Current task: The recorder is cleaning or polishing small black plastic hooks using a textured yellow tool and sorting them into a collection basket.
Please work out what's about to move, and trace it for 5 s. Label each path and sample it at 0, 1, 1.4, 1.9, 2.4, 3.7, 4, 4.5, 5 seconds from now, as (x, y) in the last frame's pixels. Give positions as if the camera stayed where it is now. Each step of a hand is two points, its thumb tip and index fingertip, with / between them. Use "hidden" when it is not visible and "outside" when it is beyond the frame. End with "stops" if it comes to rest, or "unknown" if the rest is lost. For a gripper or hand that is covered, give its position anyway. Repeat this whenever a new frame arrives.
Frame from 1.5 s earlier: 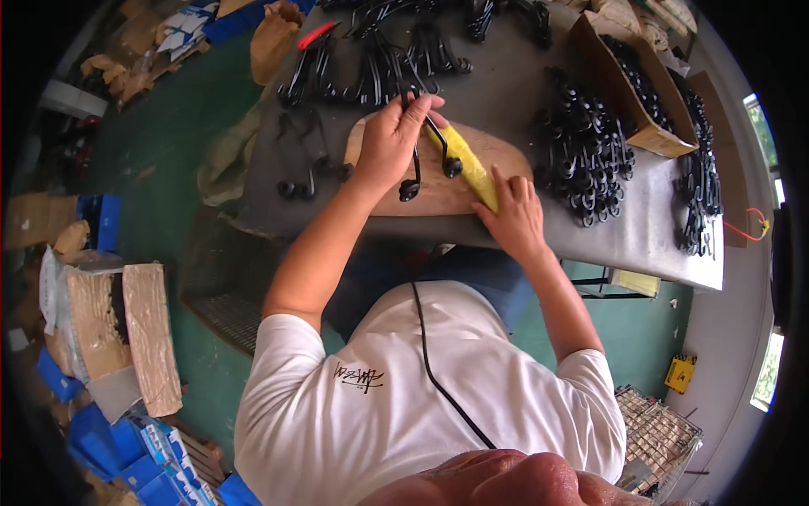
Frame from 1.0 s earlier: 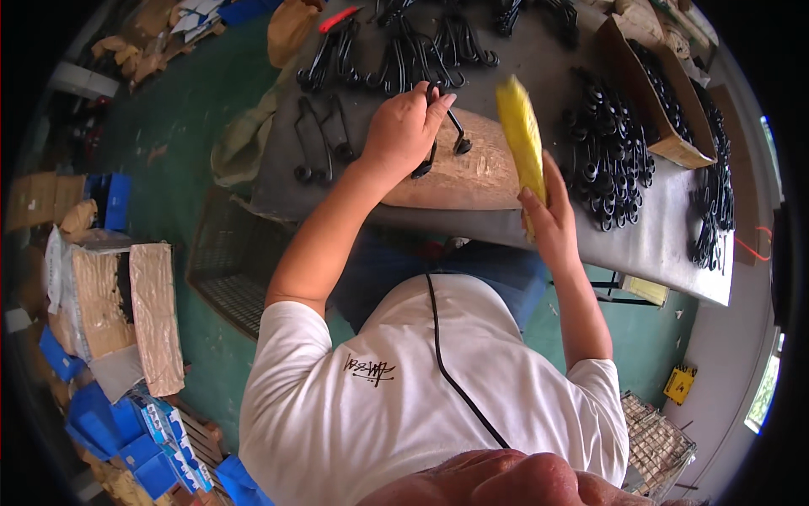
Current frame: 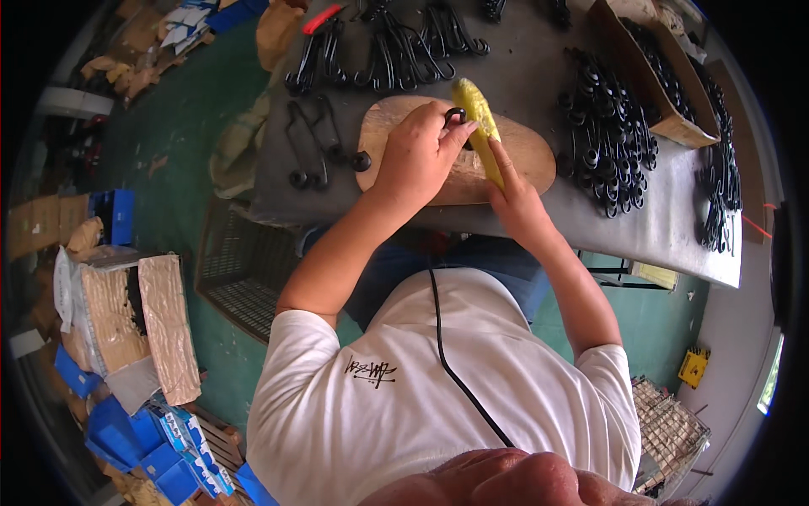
yellow wrapped stick tool: (483, 137) (521, 153) (521, 153) (521, 153) (523, 140) (483, 146) (503, 133) (505, 151) (505, 151)
black hook with two rollers: (455, 126) (340, 135) (349, 129) (345, 132) (345, 132) (345, 132) hidden hidden hidden
bunch of black roller hooks: (316, 145) (316, 145) (316, 145) (316, 145) (316, 145) (316, 145) (316, 145) (316, 145) (351, 144)
black hook with two rollers: hidden hidden (649, 115) (564, 106) (443, 125) (457, 129) (411, 126) (373, 134) (365, 136)
left hand: (470, 131)/(453, 120) (351, 137)/(331, 113) (355, 127)/(344, 99) (495, 97)/(493, 88) (463, 85)/(472, 87) (479, 126)/(456, 120) (383, 95)/(383, 84) (330, 123)/(282, 124) (339, 123)/(300, 110)
right hand: (491, 188)/(489, 142) (624, 87)/(627, 95) (656, 121)/(649, 118) (578, 138)/(578, 130) (523, 186)/(542, 156) (486, 199)/(489, 155) (514, 181)/(515, 146) (544, 177)/(545, 155) (574, 169)/(573, 149)

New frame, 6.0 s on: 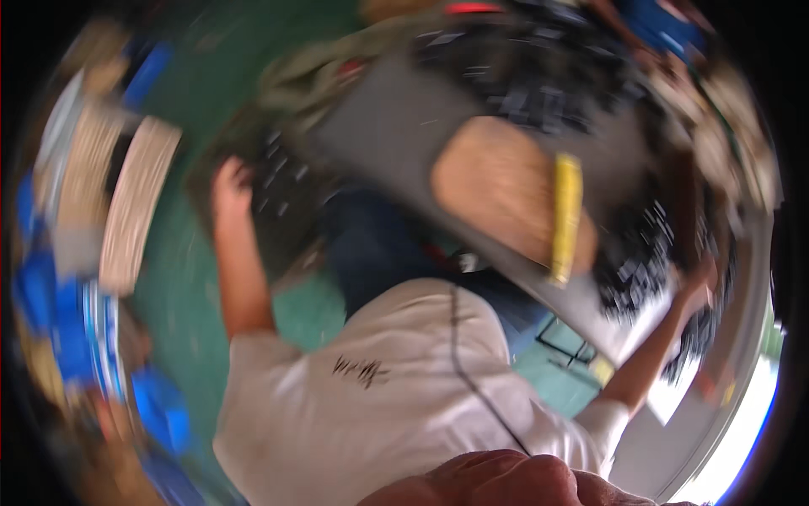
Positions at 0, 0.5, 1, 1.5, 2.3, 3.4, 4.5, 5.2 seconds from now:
yellow wrapped stick tool: (566, 218) (566, 218) (566, 218) (545, 204) (538, 188) (630, 257) (630, 257) (578, 239)
bunch of black roller hooks: (272, 180) (275, 258) hidden hidden hidden hidden hidden hidden
black hook with two rollers: hidden (642, 212) (586, 215) (540, 193) (549, 189) (399, 129) (445, 142) (445, 142)
black hook with two rollers: hidden hidden hidden hidden hidden hidden (578, 182) (539, 183)
left hand: (234, 161)/(229, 156) (258, 253)/(251, 262) (258, 174)/(248, 162) (509, 143)/(508, 141) (514, 140)/(512, 130) (358, 55)/(369, 50) (535, 165)/(532, 152) (530, 146)/(515, 140)
right hand: (680, 255)/(704, 252) (654, 238)/(651, 227) (587, 243)/(587, 234) (526, 235)/(553, 210) (510, 222)/(535, 179) (584, 215)/(591, 206) (554, 224)/(591, 202) (543, 260)/(559, 235)

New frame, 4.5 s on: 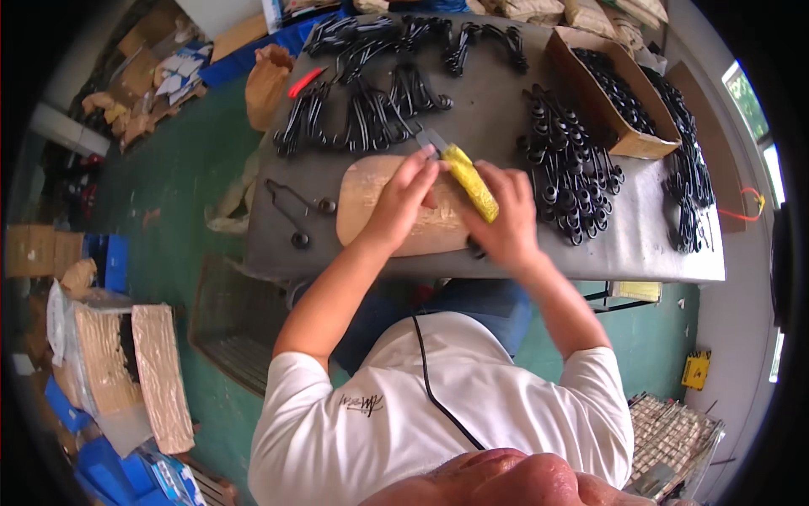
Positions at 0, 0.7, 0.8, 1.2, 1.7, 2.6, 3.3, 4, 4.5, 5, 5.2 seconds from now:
yellow wrapped stick tool: (475, 190) (484, 205) (473, 180) (457, 191) (459, 199) (463, 215) (457, 199) (482, 170) (485, 184) (473, 194) (487, 207)
black hook with two rollers: (432, 158) (403, 184) (401, 186) (408, 187) (428, 199) (330, 190) (313, 196) stops
black hook with two rollers: hidden hidden hidden hidden hidden (544, 114) (407, 192) (402, 184) (414, 194) (418, 197) (335, 194)
left hand: (418, 165)/(418, 154) (404, 152)/(396, 154) (397, 151)/(385, 158) (405, 157)/(405, 160) (448, 198)/(424, 196) (340, 191)/(321, 172) (398, 144)/(417, 140) (405, 158)/(388, 171) (416, 179)/(401, 182) (405, 175)/(399, 173) (294, 147)/(306, 140)
right hand: (477, 203)/(493, 160) (488, 241)/(499, 208) (476, 232)/(495, 185) (464, 221)/(470, 181) (468, 244)/(471, 205) (549, 105)/(556, 101) (464, 221)/(472, 182) (477, 222)/(507, 169) (491, 226)/(507, 175) (481, 242)/(484, 196) (493, 202)/(498, 184)

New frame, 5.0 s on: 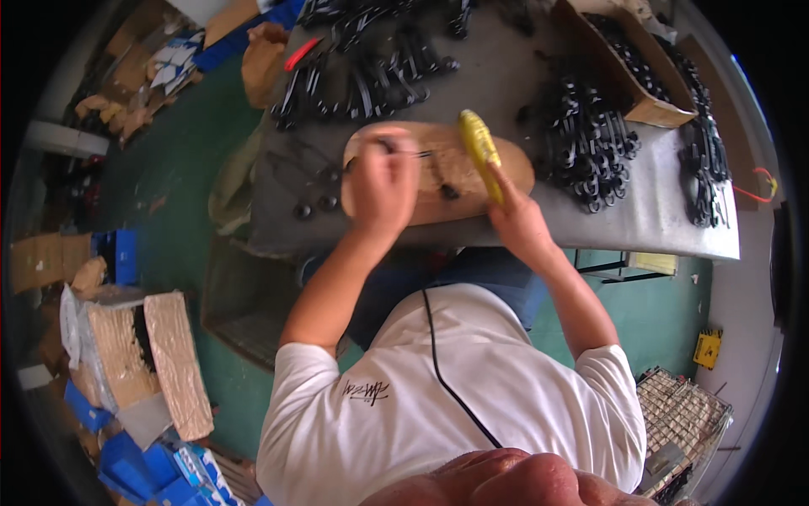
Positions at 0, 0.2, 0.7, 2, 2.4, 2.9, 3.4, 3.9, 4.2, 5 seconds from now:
yellow wrapped stick tool: (484, 157) (502, 171) (502, 171) (518, 182) (486, 124) (496, 141) (463, 151) (494, 162) (494, 162) (484, 151)
black hook with two rollers: (423, 162) (335, 164) (338, 162) (320, 161) (320, 161) (320, 161) hidden hidden hidden hidden
black hook with two rollers: hidden hidden (561, 78) (413, 147) (409, 146) (413, 153) (402, 149) (348, 162) (345, 165) (326, 161)
black hook with two rollers: hidden hidden hidden hidden hidden hidden hidden (562, 102) (554, 92) (399, 151)
left hand: (408, 139)/(403, 138) (289, 119)/(301, 111) (366, 169)/(353, 149) (414, 116)/(409, 120) (408, 114)/(394, 121) (422, 140)/(406, 142) (385, 134)/(379, 130) (333, 146)/(313, 129) (370, 176)/(355, 148) (400, 108)/(420, 110)
right hand: (494, 208)/(494, 159) (505, 166)/(509, 146) (566, 73)/(577, 74) (515, 189)/(517, 170) (482, 175)/(503, 121) (495, 183)/(505, 133) (475, 194)/(471, 150) (565, 85)/(579, 79) (564, 80)/(573, 81) (493, 184)/(504, 144)

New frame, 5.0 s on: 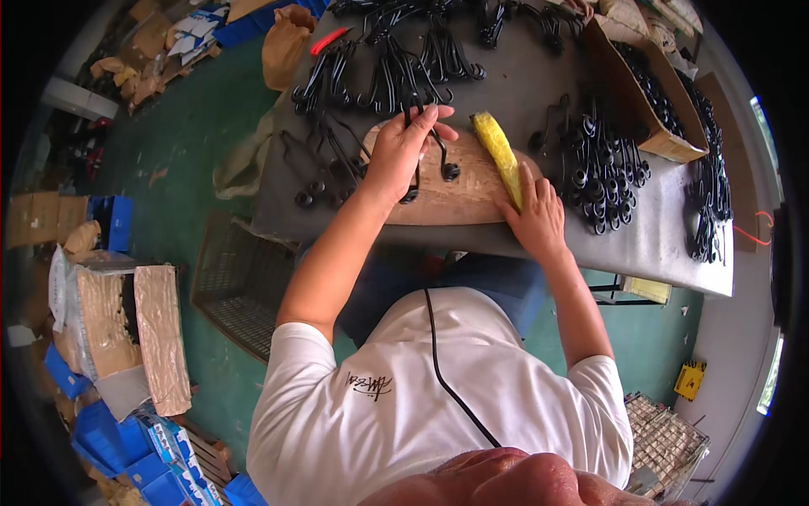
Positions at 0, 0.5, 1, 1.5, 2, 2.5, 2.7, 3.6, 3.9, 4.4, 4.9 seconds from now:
yellow wrapped stick tool: (503, 162) (529, 162) (515, 167) (494, 170) (491, 174) (491, 174) (491, 174) (530, 147) (498, 175) (490, 176) (502, 161)
black hook with two rollers: (426, 149) (443, 156) (447, 151) (457, 156) (358, 147) (360, 160) (348, 150) (348, 150) (348, 150) (348, 150) hidden
black hook with two rollers: hidden hidden hidden hidden (554, 127) (544, 112) (449, 174) (449, 155) (452, 161) (469, 152) (352, 148)
left hand: (433, 108)/(450, 113) (451, 128)/(442, 130) (449, 131)/(441, 127) (466, 154)/(455, 144) (333, 119)/(314, 102) (380, 164)/(371, 136) (420, 131)/(428, 121) (454, 127)/(450, 121) (449, 126)/(449, 120) (483, 153)/(462, 146) (312, 111)/(309, 105)
right hand: (507, 195)/(524, 158) (518, 200)/(533, 168) (515, 203)/(529, 165) (503, 214)/(510, 166) (551, 146)/(565, 128) (555, 130)/(560, 127) (479, 190)/(481, 174) (522, 195)/(548, 154) (501, 202)/(513, 165) (498, 224)/(507, 178) (465, 189)/(466, 154)

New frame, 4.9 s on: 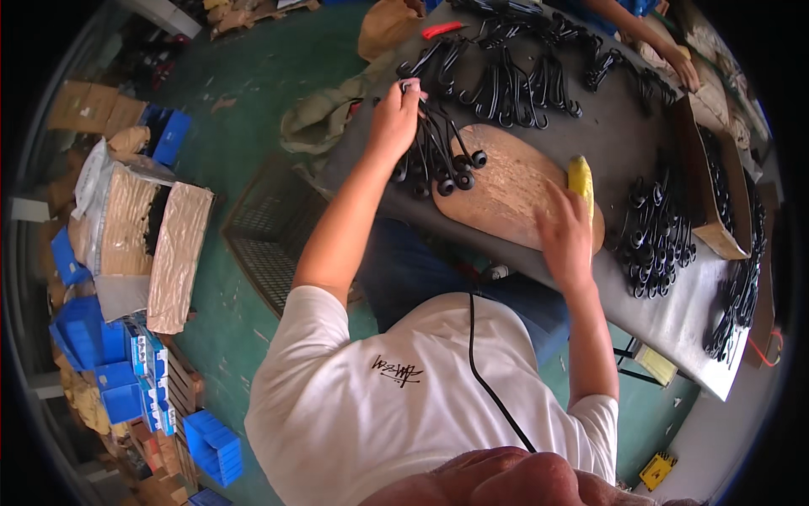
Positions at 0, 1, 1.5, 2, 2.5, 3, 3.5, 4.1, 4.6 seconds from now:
yellow wrapped stick tool: (582, 200) (589, 217) (589, 217) (589, 217) (589, 217) (589, 217) (589, 217) (589, 217) (589, 205)
bunch of black roller hooks: (427, 154) (375, 188) (327, 264) (337, 263) hidden hidden hidden hidden hidden
black hook with two rollers: hidden hidden hidden hidden hidden (685, 181) (714, 155) (611, 162) (525, 159)
left hand: (421, 88)/(417, 81) (370, 179)/(386, 169) (301, 266)/(311, 257) (312, 273)/(323, 271) (289, 200)/(287, 199) (351, 142)/(340, 124) (505, 149)/(505, 120) (550, 140)/(547, 111) (533, 124)/(544, 129)
right hand: (539, 213)/(551, 181) (387, 190)/(376, 141) (357, 217)/(340, 192) (555, 233)/(556, 210) (689, 198)/(695, 182) (689, 201)/(692, 190) (710, 165)/(716, 161) (622, 172)/(630, 153) (575, 244)/(600, 218)

